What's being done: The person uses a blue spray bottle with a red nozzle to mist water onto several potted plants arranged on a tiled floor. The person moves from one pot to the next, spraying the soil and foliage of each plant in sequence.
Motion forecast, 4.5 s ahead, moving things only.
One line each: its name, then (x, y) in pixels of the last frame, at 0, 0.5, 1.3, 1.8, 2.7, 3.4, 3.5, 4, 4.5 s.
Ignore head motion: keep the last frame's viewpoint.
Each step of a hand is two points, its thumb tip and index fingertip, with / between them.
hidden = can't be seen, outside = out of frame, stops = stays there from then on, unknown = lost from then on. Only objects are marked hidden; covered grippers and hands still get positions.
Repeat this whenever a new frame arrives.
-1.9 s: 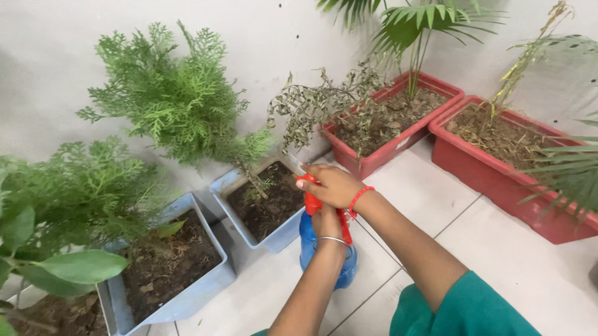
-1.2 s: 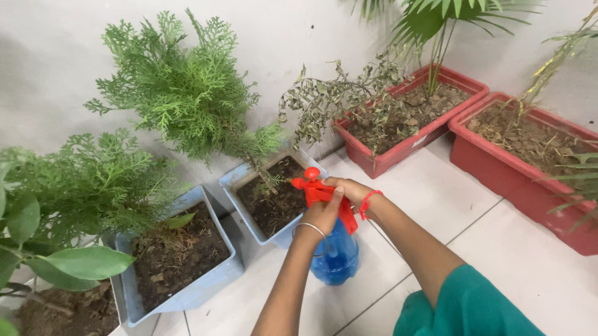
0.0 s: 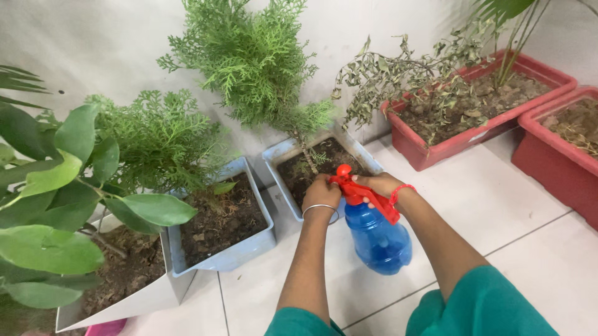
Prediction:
blue spray bottle with red nozzle: (373, 225) (378, 221) (392, 224) (391, 219) (392, 219) (396, 220) (395, 221) stops
left hand: (334, 184)/(328, 178) (337, 182)/(335, 179) (341, 185)/(339, 183) (336, 178)/(339, 178) (339, 182)/(339, 182) (331, 192)/(331, 189) (333, 189)/(332, 190) (337, 186)/(337, 187) (340, 173)/(342, 180)
right hand: (354, 177)/(356, 191) (358, 171)/(362, 189) (364, 181)/(367, 194) (370, 169)/(375, 189) (368, 175)/(374, 190) (372, 173)/(377, 189) (372, 176)/(375, 191) (371, 172)/(377, 190) (368, 181)/(373, 192)

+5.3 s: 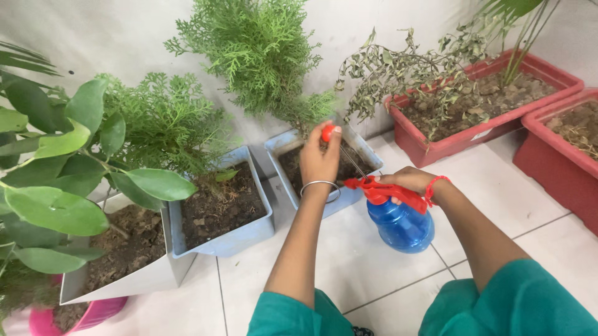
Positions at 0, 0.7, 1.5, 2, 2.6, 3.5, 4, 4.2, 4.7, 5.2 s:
blue spray bottle with red nozzle: (395, 213) (400, 208) (391, 211) (381, 208) (385, 214) (390, 214) (387, 213) stops
left hand: (339, 126)/(329, 118) (355, 183)/(347, 173) (342, 179)/(341, 183) (349, 179)/(348, 184) (350, 181)/(348, 185) (348, 184)/(345, 187) stops
right hand: (378, 180)/(383, 194) (379, 170)/(385, 185) (371, 168)/(378, 183) (363, 167)/(365, 179) (367, 170)/(373, 186) (366, 174)/(371, 186) (367, 167)/(373, 183) (368, 172)/(372, 185) (364, 175)/(372, 189) (363, 172)/(370, 189)

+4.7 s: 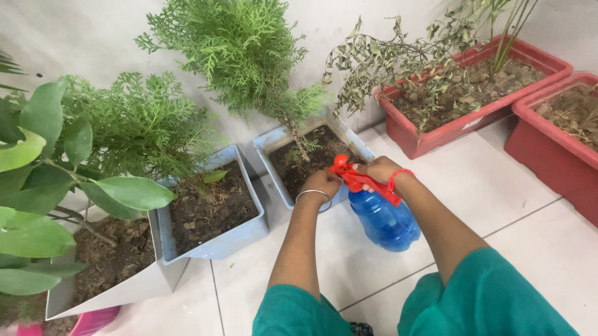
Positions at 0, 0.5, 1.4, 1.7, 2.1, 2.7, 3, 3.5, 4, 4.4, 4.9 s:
blue spray bottle with red nozzle: (377, 206) (376, 207) (380, 206) (376, 206) (376, 208) (368, 207) (377, 205) (394, 206) (443, 225) (462, 218) (517, 211)
left hand: (339, 181)/(336, 182) (339, 181)/(337, 182) (339, 182)/(336, 181) (338, 181)/(336, 181) (335, 181)/(334, 180) (336, 180)/(334, 181) (334, 181)/(332, 183) (325, 185)/(324, 184) (421, 164)/(402, 153) (450, 138)/(444, 138) (490, 162)/(475, 130)
right hand: (354, 167)/(362, 181) (352, 164)/(360, 182) (355, 171)/(360, 181) (351, 157)/(358, 177) (352, 169)/(355, 180) (350, 163)/(359, 180) (354, 166)/(361, 179) (370, 170)/(380, 182) (437, 182)/(442, 198) (462, 176)/(455, 190) (507, 178)/(513, 195)

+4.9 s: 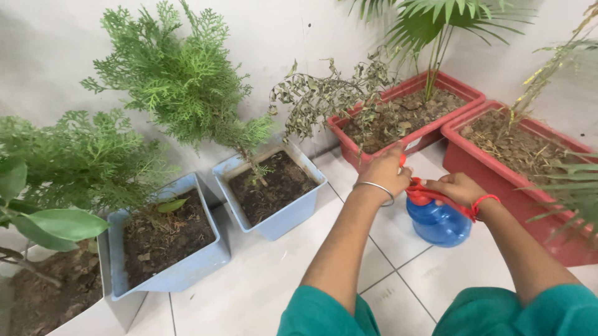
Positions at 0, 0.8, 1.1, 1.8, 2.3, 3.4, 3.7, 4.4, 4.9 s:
blue spray bottle with red nozzle: (434, 212) (435, 173) (416, 186) (412, 194) (414, 189) (398, 177) (400, 174) (420, 180) (415, 178)
left hand: (407, 172)/(396, 146) (472, 152)/(443, 146) (411, 153)/(414, 168) (403, 151)/(413, 169) (417, 136)/(427, 149) (408, 129)/(413, 140) (409, 130)/(411, 141) (421, 134)/(432, 151) (420, 132)/(426, 154)
right hand: (426, 185)/(433, 198) (451, 120)/(448, 134) (426, 141)/(420, 153) (408, 149)/(403, 163) (431, 157)/(424, 160) (409, 150)/(404, 155) (409, 138)/(406, 151) (418, 147)/(420, 156) (417, 142)/(419, 154)

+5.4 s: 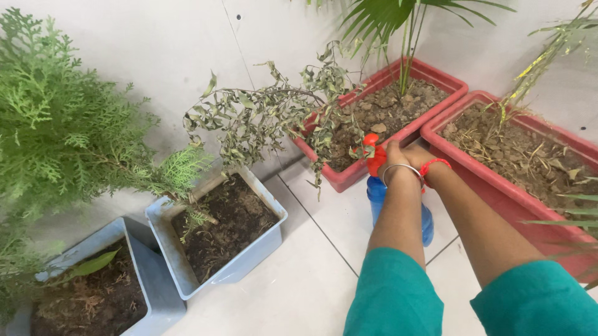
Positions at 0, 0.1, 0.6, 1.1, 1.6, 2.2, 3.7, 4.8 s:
right hand: (384, 163)/(390, 165) (387, 148)/(391, 163) (394, 146)/(395, 158) (393, 151)/(397, 156) (394, 147)/(392, 143) (388, 155)/(387, 153) (387, 149)/(387, 143) (389, 143)/(388, 150)

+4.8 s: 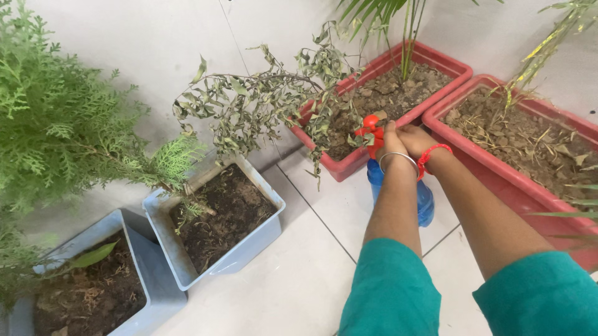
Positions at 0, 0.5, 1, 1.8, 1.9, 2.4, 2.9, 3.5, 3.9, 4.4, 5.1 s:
blue spray bottle with red nozzle: (388, 175) (388, 174) (388, 174) (396, 168) (405, 169) (414, 162) (410, 173) (408, 182) (428, 185) (428, 181) (443, 175)
left hand: (390, 123)/(396, 142) (391, 122)/(398, 138) (391, 126)/(397, 137) (389, 119)/(397, 120) (389, 118)/(404, 126) (400, 123)/(410, 130) (424, 138)/(420, 142) (422, 136)/(421, 148) (434, 136)/(437, 159) (437, 129)/(438, 153) (467, 135)/(462, 160)
right hand: (390, 131)/(389, 138) (390, 130)/(391, 133) (391, 135)/(387, 135) (401, 124)/(392, 136) (404, 119)/(392, 133) (413, 121)/(423, 119) (431, 119)/(440, 106) (440, 137)/(436, 117) (441, 170)/(445, 152) (446, 149)/(443, 174) (482, 138)/(461, 164)

